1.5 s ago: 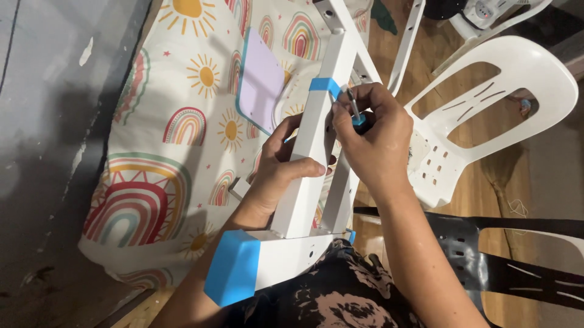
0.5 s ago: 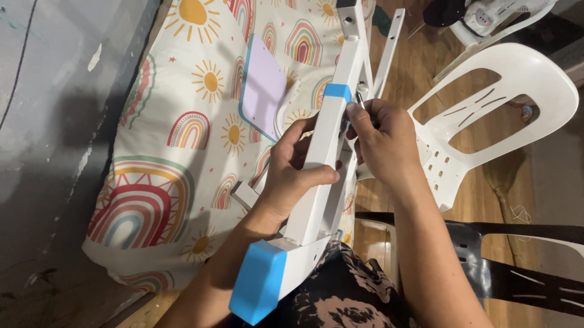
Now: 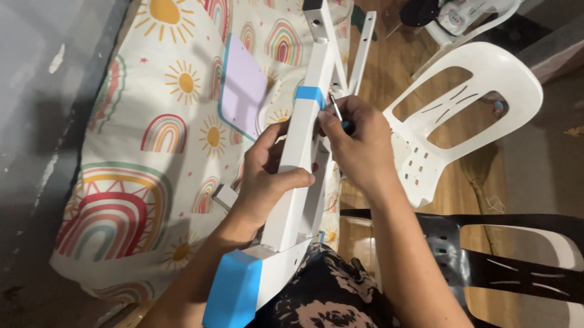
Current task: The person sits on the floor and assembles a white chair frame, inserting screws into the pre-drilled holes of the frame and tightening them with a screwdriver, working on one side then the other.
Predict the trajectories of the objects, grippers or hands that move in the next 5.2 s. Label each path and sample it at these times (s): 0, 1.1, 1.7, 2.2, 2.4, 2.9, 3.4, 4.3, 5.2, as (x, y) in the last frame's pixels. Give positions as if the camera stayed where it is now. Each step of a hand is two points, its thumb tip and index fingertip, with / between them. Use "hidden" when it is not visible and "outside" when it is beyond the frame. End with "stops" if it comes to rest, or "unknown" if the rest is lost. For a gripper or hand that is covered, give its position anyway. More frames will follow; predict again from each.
white chair side frame with blue caps: (301, 141) (312, 146) (312, 130) (286, 132) (261, 135) (261, 150) (264, 150) stops
black and blue stubby screwdriver: (341, 119) (332, 139) (384, 143) (377, 166) (379, 149) (357, 150) (346, 152) (346, 153) (338, 158)
left hand: (309, 177)/(305, 128) (321, 170)/(303, 134) (345, 135)/(350, 134) (338, 138)/(315, 113) (314, 136)/(288, 110) (307, 153)/(283, 126) (307, 154)/(283, 128) (306, 159)/(287, 133) (300, 161)/(282, 137)
right hand: (324, 114)/(326, 121) (304, 130)/(320, 126) (371, 146)/(359, 124) (372, 141)/(368, 132) (363, 145)/(361, 125) (346, 159)/(354, 134) (333, 161)/(343, 138) (331, 159)/(348, 136) (322, 167)/(346, 144)

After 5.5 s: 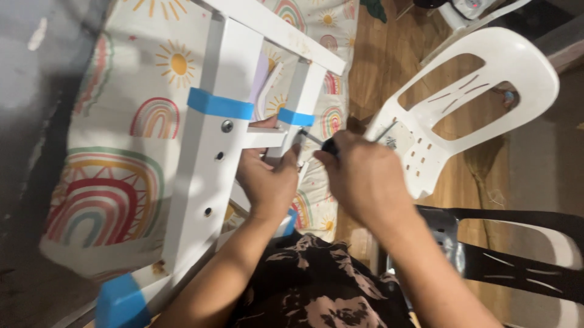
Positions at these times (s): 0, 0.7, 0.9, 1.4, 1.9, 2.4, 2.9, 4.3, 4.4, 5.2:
white chair side frame with blue caps: (260, 138) (258, 139) (257, 139) (252, 139) (254, 141) (273, 134) (324, 121) (323, 130) (323, 129) (321, 134)
black and blue stubby screwdriver: (328, 146) (334, 156) (334, 148) (316, 152) (314, 164) (374, 154) (380, 156) (380, 154) stops
left hand: (295, 150)/(276, 122) (299, 146)/(277, 121) (296, 147)/(274, 120) (283, 145)/(268, 118) (286, 149)/(269, 124) (303, 146)/(290, 118) (366, 152)/(336, 122) (282, 108)/(283, 116) (272, 102)/(278, 115) (283, 119)/(274, 123)
right hand: (316, 154)/(339, 152) (312, 162)/(336, 149) (315, 154)/(337, 143) (305, 155)/(325, 154) (307, 144)/(307, 170) (365, 127)/(357, 139) (382, 126)/(365, 117) (373, 126)/(358, 121) (375, 126)/(361, 120) (373, 130)/(366, 122)

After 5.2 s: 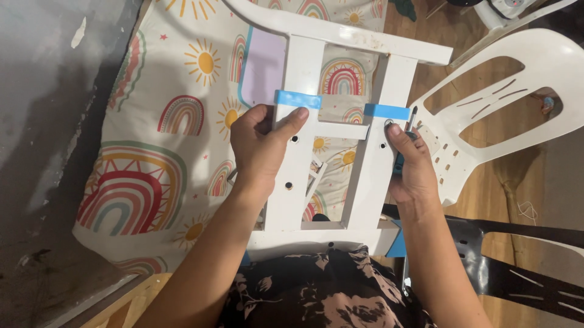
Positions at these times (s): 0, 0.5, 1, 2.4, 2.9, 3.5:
white chair side frame with blue caps: (341, 131) (350, 151) (351, 136) (334, 152) (358, 149) (374, 139)
black and blue stubby screwdriver: (403, 150) (403, 178) (430, 197) hidden (473, 185) (407, 192)
left hand: (303, 115)/(294, 118) (314, 160)/(309, 163) (329, 147)/(320, 155) (313, 159)/(317, 170) (324, 159)/(330, 176) (322, 153)/(336, 162)
right hand: (396, 128)/(389, 120) (398, 148)/(387, 144) (424, 178)/(426, 184) (408, 160)/(408, 160) (441, 155)/(443, 156) (365, 189)/(372, 185)

